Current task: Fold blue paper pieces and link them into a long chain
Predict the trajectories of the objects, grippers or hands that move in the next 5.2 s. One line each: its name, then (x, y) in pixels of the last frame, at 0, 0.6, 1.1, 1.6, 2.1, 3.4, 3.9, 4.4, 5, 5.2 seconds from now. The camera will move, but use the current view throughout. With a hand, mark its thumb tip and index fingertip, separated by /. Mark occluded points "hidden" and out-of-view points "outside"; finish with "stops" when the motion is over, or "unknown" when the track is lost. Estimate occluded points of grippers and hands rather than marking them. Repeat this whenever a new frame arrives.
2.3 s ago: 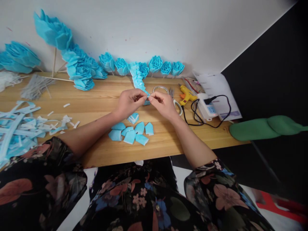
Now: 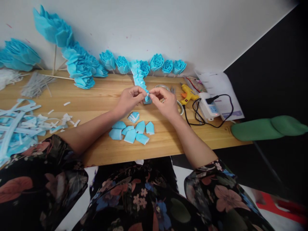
folded blue paper petal: (148, 96) (147, 96) (146, 97) (146, 98) (146, 100) (141, 89) (143, 89) (141, 86) (143, 88) (143, 88)
small white tape backing strip: hidden hidden hidden hidden hidden (169, 82) (44, 102) hidden hidden hidden
small white tape backing strip: hidden hidden hidden hidden hidden hidden hidden hidden (152, 87) (159, 80)
left hand: (150, 93)/(145, 97) (152, 97)/(147, 97) (148, 98)/(145, 99) (147, 98)/(146, 99) (147, 97)/(146, 98) (143, 87)/(141, 90) (144, 87)/(142, 89) (140, 81)/(140, 88) (141, 84)/(138, 86) (142, 84)/(138, 87)
right hand: (150, 95)/(148, 96) (150, 96)/(147, 97) (149, 96)/(146, 98) (149, 96)/(145, 98) (149, 97)/(145, 98) (172, 78)/(164, 81) (42, 102)/(45, 99) (137, 86)/(129, 81) (156, 84)/(156, 88) (163, 75)/(161, 79)

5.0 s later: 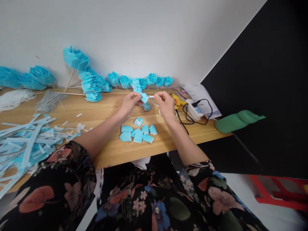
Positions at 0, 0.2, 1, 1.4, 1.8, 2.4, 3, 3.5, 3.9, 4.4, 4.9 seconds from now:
folded blue paper petal: (144, 98) (145, 98) (148, 105) (149, 106) (149, 104) (151, 102) (150, 103) (151, 107) (151, 108) (150, 105) (150, 104)
small white tape backing strip: (152, 97) (157, 91) hidden hidden hidden hidden hidden hidden hidden hidden hidden
left hand: (143, 95)/(140, 97) (143, 95)/(140, 97) (147, 102)/(145, 95) (148, 103)/(148, 96) (148, 100)/(147, 94) (151, 102)/(147, 105) (150, 103)/(146, 107) (149, 107)/(147, 110) (150, 108)/(148, 111) (147, 105)/(145, 108) (147, 101)/(147, 101)
right hand: (155, 95)/(154, 97) (160, 88)/(158, 91) (157, 97)/(154, 96) (152, 104)/(153, 108) (151, 104)/(153, 107) (153, 101)/(154, 105) (155, 101)/(150, 99) (151, 109)/(146, 101) (150, 109)/(146, 102) (153, 103)/(148, 99) (153, 105)/(149, 98)

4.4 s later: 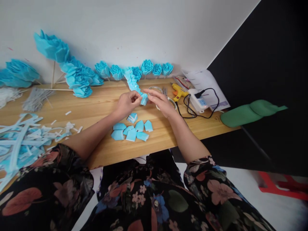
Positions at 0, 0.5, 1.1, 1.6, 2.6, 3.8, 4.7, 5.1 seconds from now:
left hand: (141, 99)/(139, 102) (141, 95)/(141, 94) (140, 99)/(141, 101) stops
right hand: (147, 97)/(142, 91) (147, 99)/(144, 90) (147, 101)/(143, 92) (147, 102)/(142, 93) (146, 99)/(142, 92) (152, 98)/(145, 101) (151, 97)/(145, 95) (146, 99)/(143, 93)

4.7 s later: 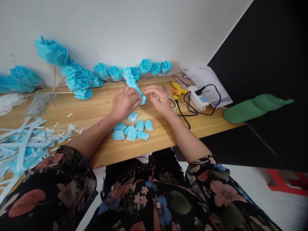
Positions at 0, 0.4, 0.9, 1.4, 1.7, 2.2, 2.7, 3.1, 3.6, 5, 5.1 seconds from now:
left hand: (140, 100)/(140, 101) (140, 100)/(141, 101) (144, 101)/(142, 104) (143, 103)/(143, 105) (143, 100)/(142, 102) (142, 100)/(141, 102) (142, 101)/(141, 102) (141, 100)/(139, 97) (141, 100)/(138, 86) (142, 104)/(143, 89) (141, 100)/(140, 86)
right hand: (150, 96)/(144, 94) (145, 98)/(142, 92) (147, 99)/(142, 94) (146, 99)/(141, 94) (146, 98)/(141, 94) (146, 99)/(141, 94) (145, 99)/(140, 95) (143, 100)/(140, 95) (145, 97)/(141, 92) (144, 97)/(142, 92) (147, 96)/(144, 91)

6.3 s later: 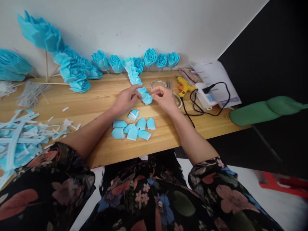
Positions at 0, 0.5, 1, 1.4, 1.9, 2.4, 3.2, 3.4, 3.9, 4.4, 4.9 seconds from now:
folded blue paper petal: (148, 99) (146, 97) (147, 98) (148, 99) (149, 99) (147, 97) (146, 94) (146, 93) stops
left hand: (135, 98)/(143, 87) (137, 101)/(146, 90) (136, 100)/(145, 93) (136, 98)/(144, 100) stops
right hand: (152, 95)/(150, 92) (152, 97)/(149, 95) (153, 98)/(150, 97) (153, 97)/(149, 97) (156, 95)/(146, 96) (155, 99)/(145, 100) (154, 98)/(145, 101) (154, 99)/(145, 102) (155, 98)/(147, 100) (155, 99)/(145, 101) (156, 99)/(146, 103)

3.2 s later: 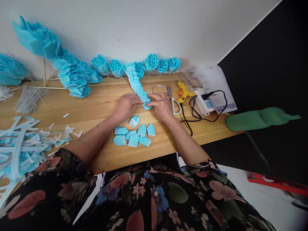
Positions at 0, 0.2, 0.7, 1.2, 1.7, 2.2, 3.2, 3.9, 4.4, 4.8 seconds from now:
blue paper petal with white tape strips: (134, 121) (134, 121) (134, 121) (134, 121) (134, 121) (134, 121) (134, 121) (136, 117) (136, 104) (138, 113)
left hand: (135, 104)/(144, 105) (137, 105)/(144, 107) (137, 105)/(144, 107) (137, 105)/(143, 107) (137, 105)/(143, 107) (137, 105)/(144, 107) (135, 102)/(141, 104) (134, 96)/(138, 95) (135, 106)/(131, 111) (136, 115)/(132, 119)
right hand: (154, 103)/(145, 106) (154, 104)/(145, 106) (155, 103)/(147, 105) (155, 104)/(145, 106) (156, 104)/(146, 107) (156, 101)/(146, 102) (151, 97)/(149, 94) (139, 115)/(139, 115) (139, 99)/(135, 97) (135, 110)/(134, 106)

